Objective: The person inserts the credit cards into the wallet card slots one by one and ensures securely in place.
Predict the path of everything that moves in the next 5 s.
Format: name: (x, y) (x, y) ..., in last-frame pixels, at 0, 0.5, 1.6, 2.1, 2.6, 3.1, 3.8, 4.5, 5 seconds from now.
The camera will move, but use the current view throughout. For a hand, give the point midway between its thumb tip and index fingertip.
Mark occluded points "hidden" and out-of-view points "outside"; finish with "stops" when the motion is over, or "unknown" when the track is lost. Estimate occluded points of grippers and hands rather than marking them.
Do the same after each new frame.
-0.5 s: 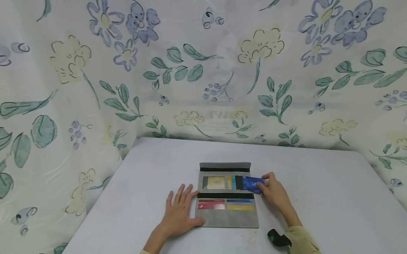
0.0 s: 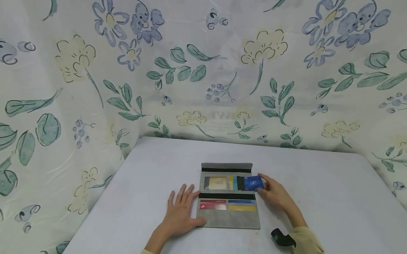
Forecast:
right hand: (248, 181) (250, 185) (249, 187) (246, 187) (244, 186) stops

